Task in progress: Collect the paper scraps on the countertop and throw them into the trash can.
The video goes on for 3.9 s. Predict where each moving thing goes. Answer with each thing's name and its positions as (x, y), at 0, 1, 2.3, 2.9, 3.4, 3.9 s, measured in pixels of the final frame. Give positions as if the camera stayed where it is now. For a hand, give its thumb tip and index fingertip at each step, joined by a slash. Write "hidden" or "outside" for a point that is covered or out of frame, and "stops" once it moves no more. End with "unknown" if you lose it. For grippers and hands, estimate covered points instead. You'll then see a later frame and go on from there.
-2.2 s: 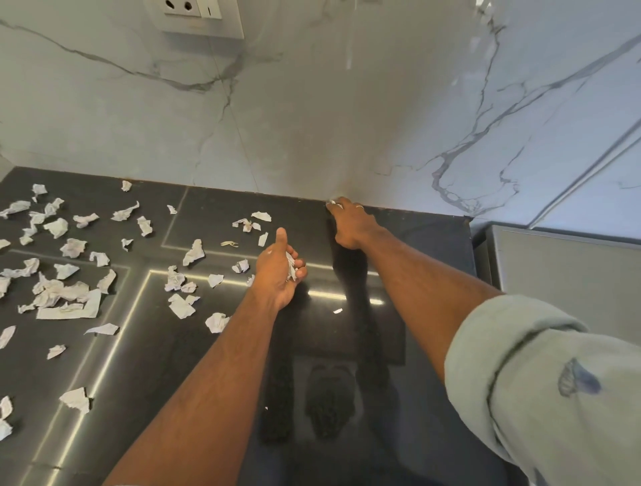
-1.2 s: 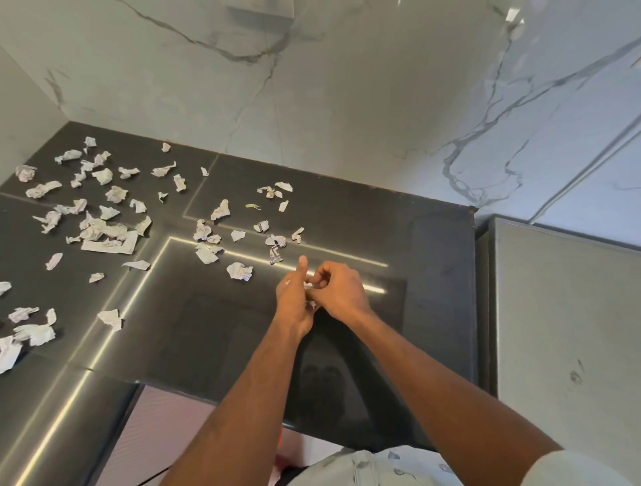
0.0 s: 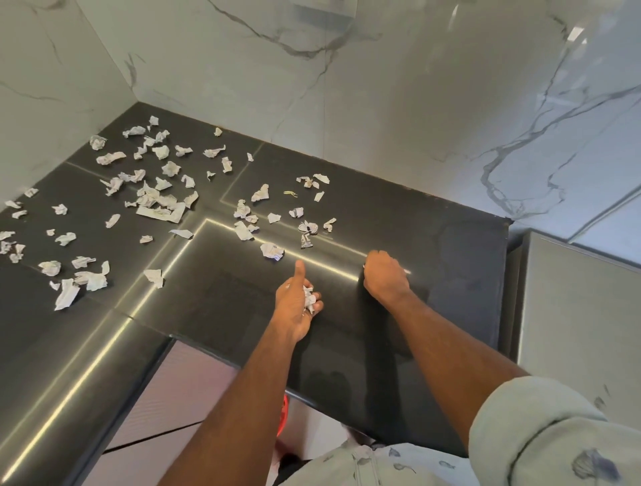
handful of paper scraps: (309, 299) (320, 276) (313, 256) (318, 269) (311, 276) (308, 286)
small twisted paper scrap: (330, 224) (330, 224) (329, 225) (354, 247) (352, 248) hidden
left hand: (304, 261)/(305, 286) (320, 239)/(315, 262) (314, 220)/(312, 241) (319, 231)/(315, 251) (311, 238)/(308, 261) (305, 247)/(305, 272)
right hand: (378, 268)/(375, 262) (374, 259)/(369, 258) (333, 217)/(329, 218) (358, 244)/(355, 241) (355, 244)/(358, 250) (358, 246)/(355, 243)

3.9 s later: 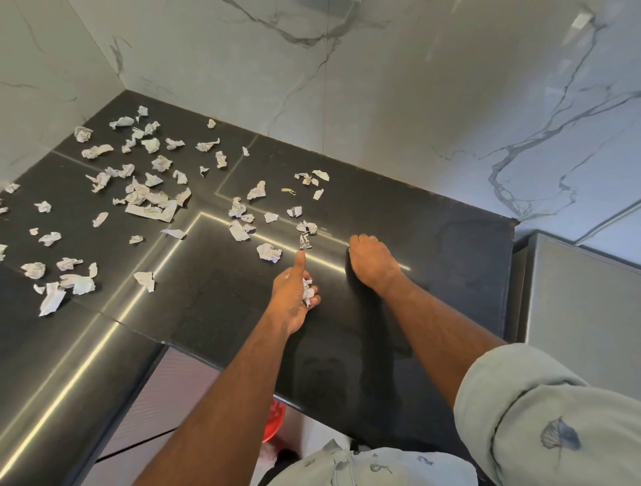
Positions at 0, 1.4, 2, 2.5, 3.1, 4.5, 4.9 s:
handful of paper scraps: (307, 293) (210, 481) (225, 457) (235, 416) hidden hidden hidden
crumpled white paper scrap: (268, 253) (268, 253) (268, 253) (268, 253) (268, 253) (265, 253) (248, 257)
left hand: (304, 251)/(304, 278) (192, 442)/(206, 452) (224, 436)/(221, 442) (225, 408)/(233, 410) (198, 425)/(201, 429) (217, 277)/(220, 283) (219, 255)/(241, 267)
right hand: (359, 248)/(356, 244) (227, 440)/(208, 446) (243, 436)/(236, 428) (250, 416)/(246, 415) (231, 418)/(223, 424) (271, 266)/(259, 251) (251, 264)/(248, 258)

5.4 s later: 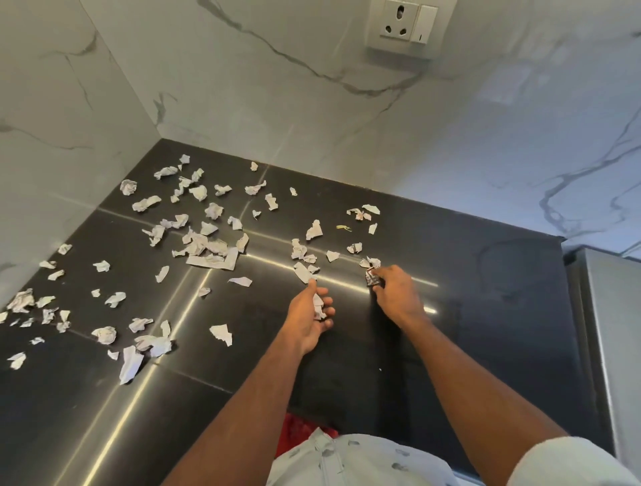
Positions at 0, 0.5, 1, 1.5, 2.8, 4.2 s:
bunch of crumpled paper scraps: hidden (318, 300) (320, 298) (326, 293) (281, 289) (278, 284)
left hand: (315, 282)/(327, 294) (301, 273)/(330, 286) (314, 275)/(325, 287) (315, 265)/(339, 279) (277, 270)/(280, 282) (276, 258)/(281, 270)
right hand: (378, 286)/(372, 275) (325, 295)/(324, 294) (376, 266)/(371, 253) (331, 280)/(333, 275) (308, 288)/(311, 287) (306, 277)/(312, 276)

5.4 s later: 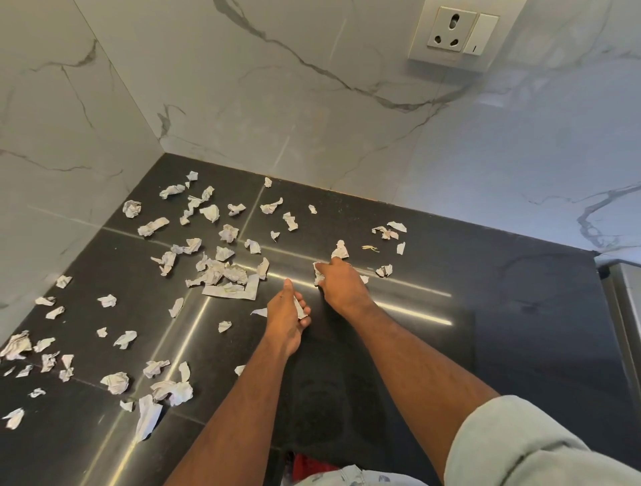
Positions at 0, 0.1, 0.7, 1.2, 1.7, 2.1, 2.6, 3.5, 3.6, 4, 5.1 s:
bunch of crumpled paper scraps: (299, 309) (298, 309) (299, 301) (300, 294) (313, 290) (303, 301) (305, 300) (323, 298) (325, 300) (340, 305) (342, 285)
tapered paper scrap: (340, 251) (340, 251) (340, 251) (336, 275) (331, 288) hidden hidden hidden hidden hidden hidden
creased paper scrap: (384, 271) (384, 271) (384, 271) (384, 271) (384, 271) (384, 271) (384, 271) (384, 271) (384, 271) (384, 271) (342, 275)
left hand: (289, 281)/(301, 297) (288, 282)/(300, 298) (298, 267)/(311, 280) (294, 269)/(302, 283) (308, 264)/(322, 277) (300, 276)/(302, 290) (302, 275)/(304, 290) (321, 272)/(324, 286) (323, 273)/(325, 287) (334, 268)/(351, 281) (338, 259)/(354, 270)
right hand: (323, 278)/(318, 270) (325, 276)/(321, 273) (303, 284)/(311, 284) (347, 272)/(339, 271) (318, 292)/(312, 287) (336, 291)/(328, 284) (346, 302)/(343, 305) (356, 288)/(353, 282) (359, 291)/(353, 288) (333, 292)/(332, 290) (342, 284)/(343, 278)

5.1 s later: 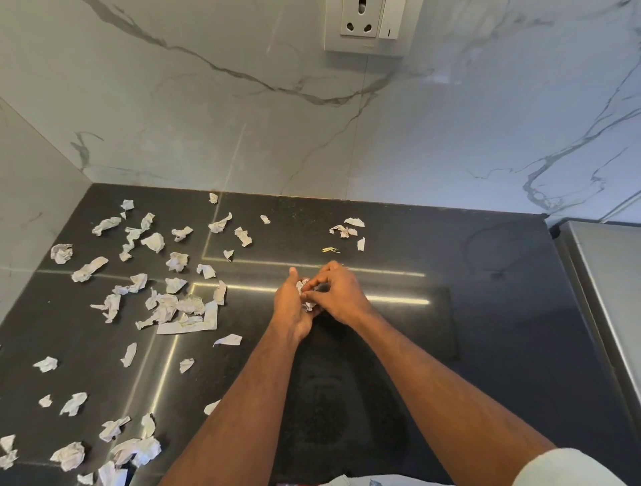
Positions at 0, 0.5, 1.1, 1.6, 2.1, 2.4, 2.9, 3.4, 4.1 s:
bunch of crumpled paper scraps: (306, 296) (303, 277) (305, 274) (311, 267) (309, 264) (307, 266) (310, 264) (313, 263) (291, 292)
thin yellowish scrap: (330, 250) (330, 249) (315, 264) hidden hidden hidden hidden (322, 306) (322, 306)
ragged paper scrap: (344, 231) (344, 231) (344, 231) (344, 231) (343, 230) (332, 239) hidden hidden hidden
curved white paper scrap: (355, 221) (355, 221) (355, 221) (355, 221) (355, 221) (355, 221) (355, 221) (355, 221) (350, 263)
left hand: (296, 270)/(316, 277) (297, 251)/(303, 267) (297, 247)/(304, 265) (306, 242)/(312, 257) (306, 241)/(310, 254) (303, 241)/(306, 256) (307, 237)/(324, 251) (311, 237)/(314, 251) (287, 263)/(289, 280)
right hand: (304, 295)/(304, 289) (340, 252)/(335, 248) (319, 267)/(316, 270) (316, 275)/(316, 274) (355, 235)/(348, 223) (342, 237)/(340, 236) (312, 259)/(309, 258) (361, 245)/(356, 251) (364, 267)/(355, 263)

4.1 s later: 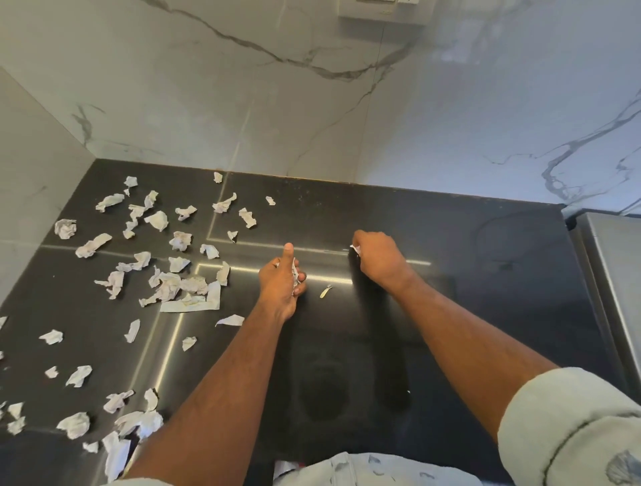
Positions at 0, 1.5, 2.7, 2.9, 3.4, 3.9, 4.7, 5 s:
bunch of crumpled paper scraps: (294, 276) (299, 444) outside outside (335, 481) hidden hidden hidden
curved white paper scrap: (356, 248) (343, 375) outside outside hidden hidden hidden hidden
left hand: (292, 246)/(293, 263) (279, 408)/(291, 433) outside outside (312, 481)/(323, 472) outside outside outside
right hand: (370, 252)/(361, 248) (342, 363)/(344, 363) outside outside (347, 475)/(349, 478) (350, 481)/(340, 479) outside (259, 420)/(231, 415)

